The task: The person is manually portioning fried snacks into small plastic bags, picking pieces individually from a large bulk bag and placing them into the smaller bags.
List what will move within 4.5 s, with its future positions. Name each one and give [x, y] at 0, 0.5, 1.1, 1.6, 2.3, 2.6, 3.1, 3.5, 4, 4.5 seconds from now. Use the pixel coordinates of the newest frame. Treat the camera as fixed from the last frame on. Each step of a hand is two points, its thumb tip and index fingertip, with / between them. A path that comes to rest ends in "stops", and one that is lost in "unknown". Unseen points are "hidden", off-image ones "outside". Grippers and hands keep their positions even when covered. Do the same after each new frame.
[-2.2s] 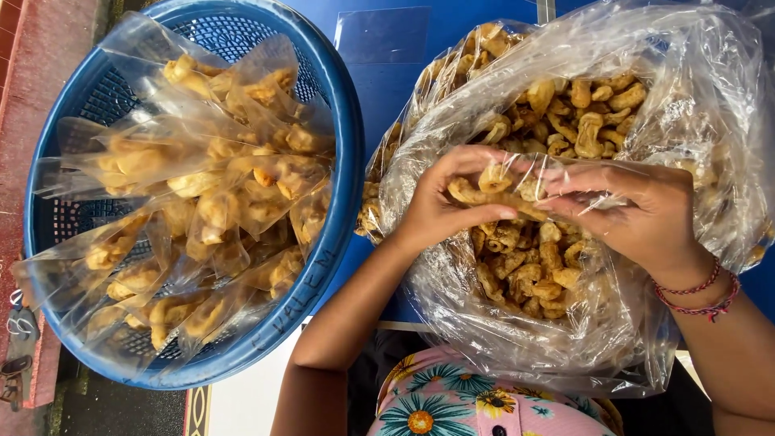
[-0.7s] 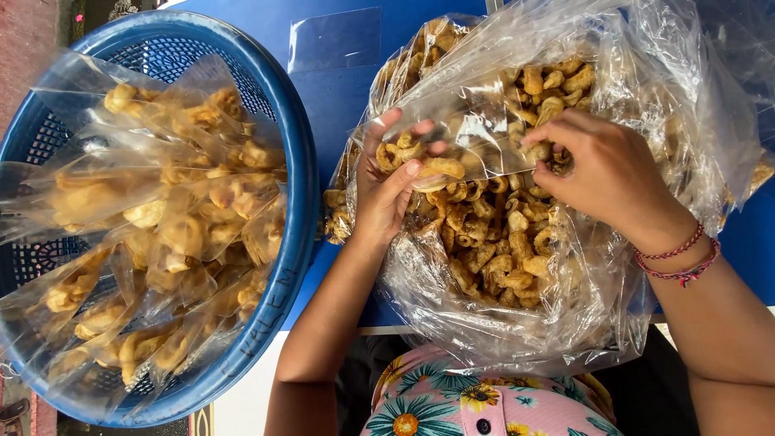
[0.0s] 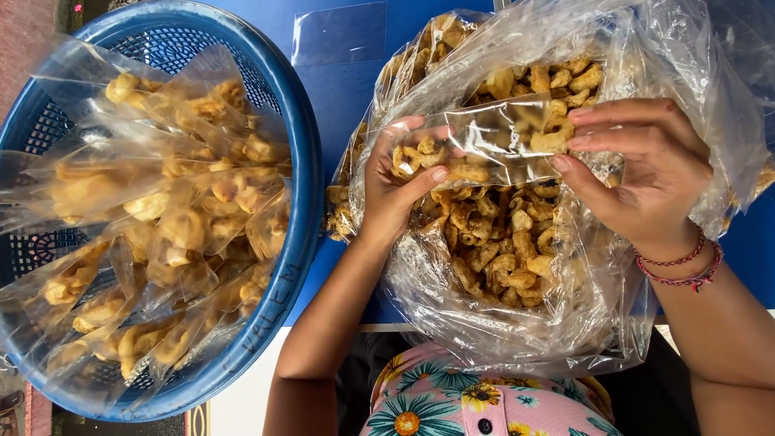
small clear plastic snack bag: [475, 148] [480, 153] [491, 186] [500, 195] [460, 141] [461, 142] [461, 139] [474, 152] [481, 164] [476, 165]
pale fried snack chunk: [549, 139] [515, 158] [486, 181] [469, 188] [408, 137] [404, 138] [404, 139] [426, 152] [441, 161] [435, 156]
curly fried snack piece: hidden hidden hidden hidden hidden hidden [548, 106] [556, 132] [495, 170] [479, 170]
left hand: [445, 170]/[424, 122] [448, 174]/[427, 127] [478, 208]/[466, 158] [481, 210]/[477, 166] [424, 159]/[419, 133] [422, 160]/[417, 121] [423, 162]/[419, 123] [443, 175]/[437, 142] [456, 184]/[446, 146] [452, 177]/[443, 140]
right hand: [555, 153]/[579, 143] [546, 165]/[548, 161] [511, 197]/[513, 180] [525, 194]/[501, 181] [511, 194]/[507, 155] [506, 203]/[511, 179] [567, 121]/[580, 95] [569, 155]/[610, 139] [529, 180]/[557, 152] [523, 175]/[516, 165]

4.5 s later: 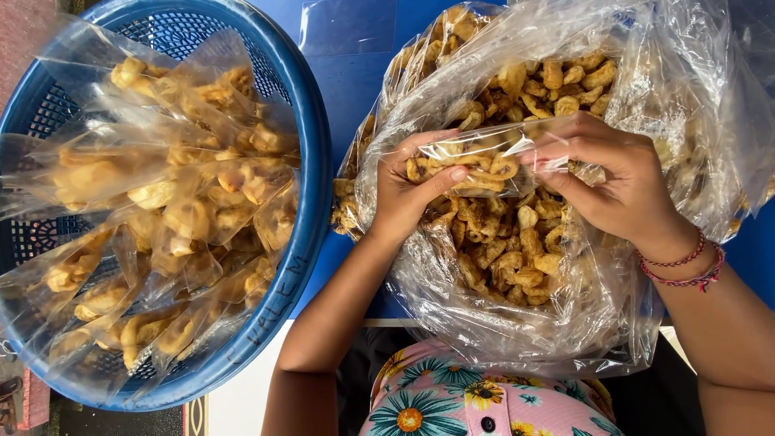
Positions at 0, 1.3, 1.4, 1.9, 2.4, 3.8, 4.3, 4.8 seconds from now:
small clear plastic snack bag: [484, 161] [509, 133] [493, 137] [411, 147] [340, 155] [223, 271] stops
left hand: [463, 172]/[455, 134] [467, 179]/[456, 124] [462, 178]/[459, 142] [433, 160]/[448, 121] [409, 162]/[421, 127] [431, 163]/[458, 140] [440, 140]/[465, 125] [449, 149]/[469, 136]
right hand: [536, 172]/[529, 161] [560, 139]/[557, 132] unknown

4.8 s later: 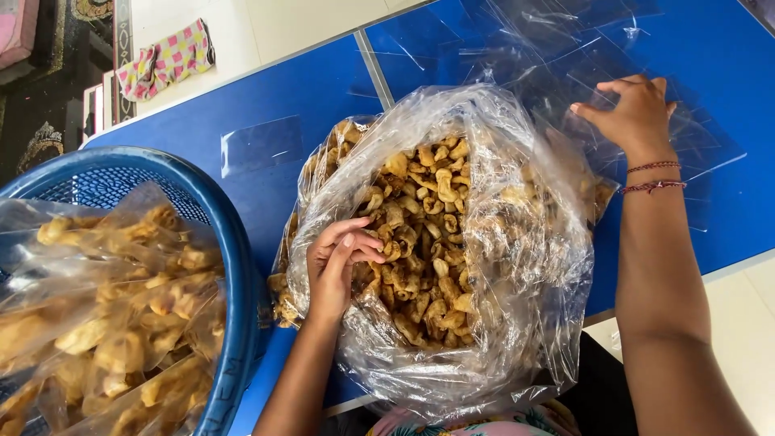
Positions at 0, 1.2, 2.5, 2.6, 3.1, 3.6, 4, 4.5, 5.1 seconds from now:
small clear plastic snack bag: hidden [574, 92] [411, 200] [409, 200] [408, 209] [404, 208] [401, 204] [392, 201] [388, 191]
left hand: [354, 235]/[369, 221] [352, 237]/[365, 223] [395, 260]/[390, 236] [389, 257]/[386, 238] [378, 252]/[380, 232] [380, 251]/[381, 235] [373, 244]/[377, 237] [393, 258]/[389, 246] [393, 261]/[389, 246]
right hand: [572, 107]/[596, 91] [558, 96]/[557, 86] [449, 188]/[457, 123] [446, 189]/[453, 125] [435, 189]/[442, 133] [430, 190]/[434, 136] [426, 191]/[429, 148] [404, 261]/[401, 244] [406, 260]/[401, 244]

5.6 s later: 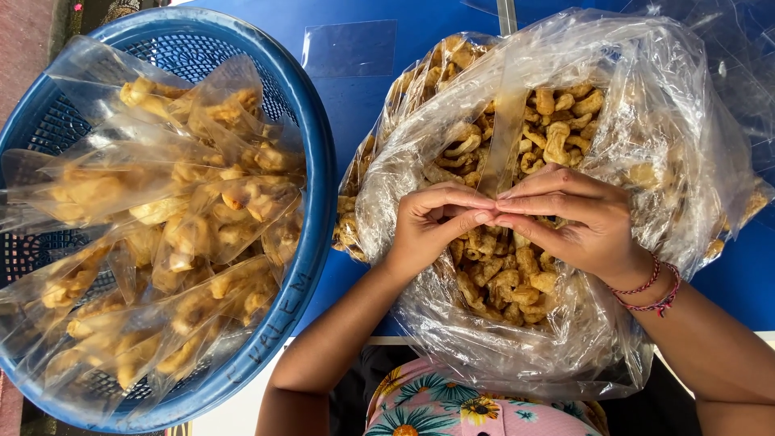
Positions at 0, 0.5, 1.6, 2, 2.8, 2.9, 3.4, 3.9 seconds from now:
small clear plastic snack bag: [506, 139] [504, 139] [475, 193] [493, 187] [467, 208] [472, 204] stops
long curved fried snack piece: hidden hidden hidden hidden [558, 144] [555, 147] [559, 216] [482, 207]
left hand: [488, 220]/[490, 202] [487, 216]/[488, 206] [524, 254]/[526, 247] [517, 232]/[516, 197] [481, 220]/[451, 162] [484, 218]/[455, 158] [488, 215]/[457, 156] [489, 221]/[467, 163]
right hand: [502, 223]/[504, 204] [497, 226]/[500, 207] [501, 205]/[506, 181] [508, 224]/[515, 156] [550, 165]/[555, 126] [553, 164]/[552, 127] [574, 223]/[609, 213] [510, 215]/[528, 206]

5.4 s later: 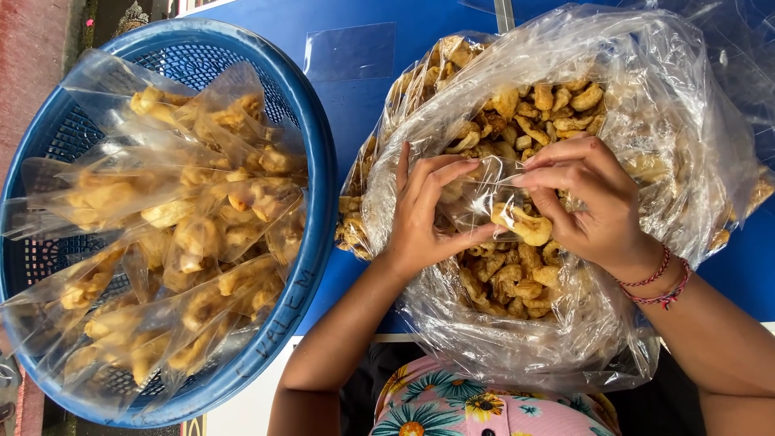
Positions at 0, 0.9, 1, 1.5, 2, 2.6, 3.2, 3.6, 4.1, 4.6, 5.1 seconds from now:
small clear plastic snack bag: [478, 200] [491, 214] [488, 210] [484, 213] [488, 214] [489, 186] [467, 188] [475, 181] [476, 180] [467, 174] [455, 157]
long curved fried snack piece: [523, 225] [531, 248] [524, 242] [500, 261] [505, 239] [498, 186] [472, 183] [476, 176] [470, 185] [431, 183] [435, 184]
left hand: [499, 231]/[470, 164] [503, 251]/[484, 181] [497, 246]/[473, 177] [486, 248]/[470, 181] [498, 248]/[476, 181] [480, 232]/[428, 152] [436, 170]/[427, 141] [459, 187]/[449, 145] [457, 182]/[448, 149] [437, 169]/[437, 160] [416, 165]/[408, 156]
right hand: [531, 181]/[526, 179] [589, 192]/[616, 211] [589, 214]/[615, 227] [524, 271]/[515, 231] [516, 266]/[525, 221] [526, 217]/[521, 178] [520, 218]/[487, 200] [521, 203]/[501, 180] [518, 203]/[497, 186] [548, 161]/[538, 155] [570, 154]/[587, 116]

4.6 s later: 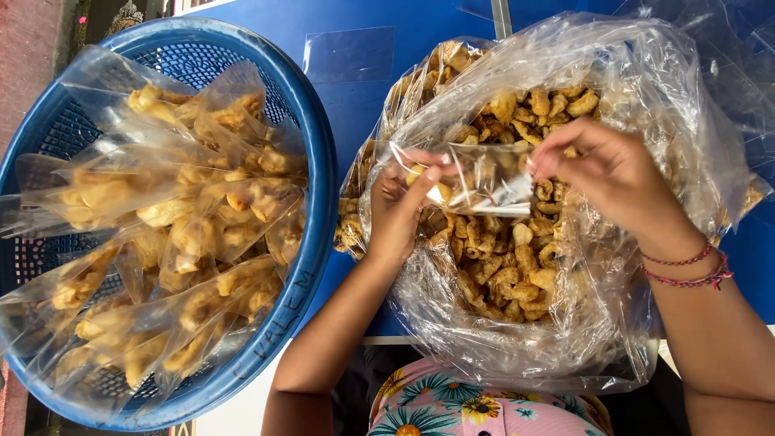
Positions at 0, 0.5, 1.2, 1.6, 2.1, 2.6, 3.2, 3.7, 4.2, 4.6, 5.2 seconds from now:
small clear plastic snack bag: [466, 177] [455, 160] [454, 160] [455, 162] [487, 188] [490, 192] [486, 196] [472, 168] stops
long curved fried snack piece: [431, 185] [435, 186] [432, 182] [434, 183] [459, 194] [456, 192] [437, 192] hidden hidden hidden [427, 182]
round fried snack piece: hidden hidden [582, 137] [569, 137] [516, 186] [482, 204] [456, 190] [454, 185] [455, 186] [450, 186] [447, 187]
small fried snack piece: hidden hidden hidden hidden hidden hidden hidden hidden [559, 150] [559, 133] [542, 173]
left hand: [438, 171]/[437, 163] [416, 167]/[408, 158] [409, 164]/[411, 147] [415, 165]/[417, 146] [477, 203]/[479, 172] [479, 204]/[478, 174] [479, 206]/[474, 165] [453, 184]/[449, 148] [452, 184]/[448, 146] [452, 184]/[448, 147] [453, 186]/[449, 155]
right hand: [546, 165]/[537, 160] [567, 159]/[583, 122] [567, 150]/[565, 124] [564, 151]/[594, 124] [526, 203]/[542, 182] [506, 216]/[508, 203] [513, 226]/[477, 192] [549, 156]/[548, 129] [551, 171]/[547, 146] [551, 141]/[560, 117] [538, 189]/[572, 170]

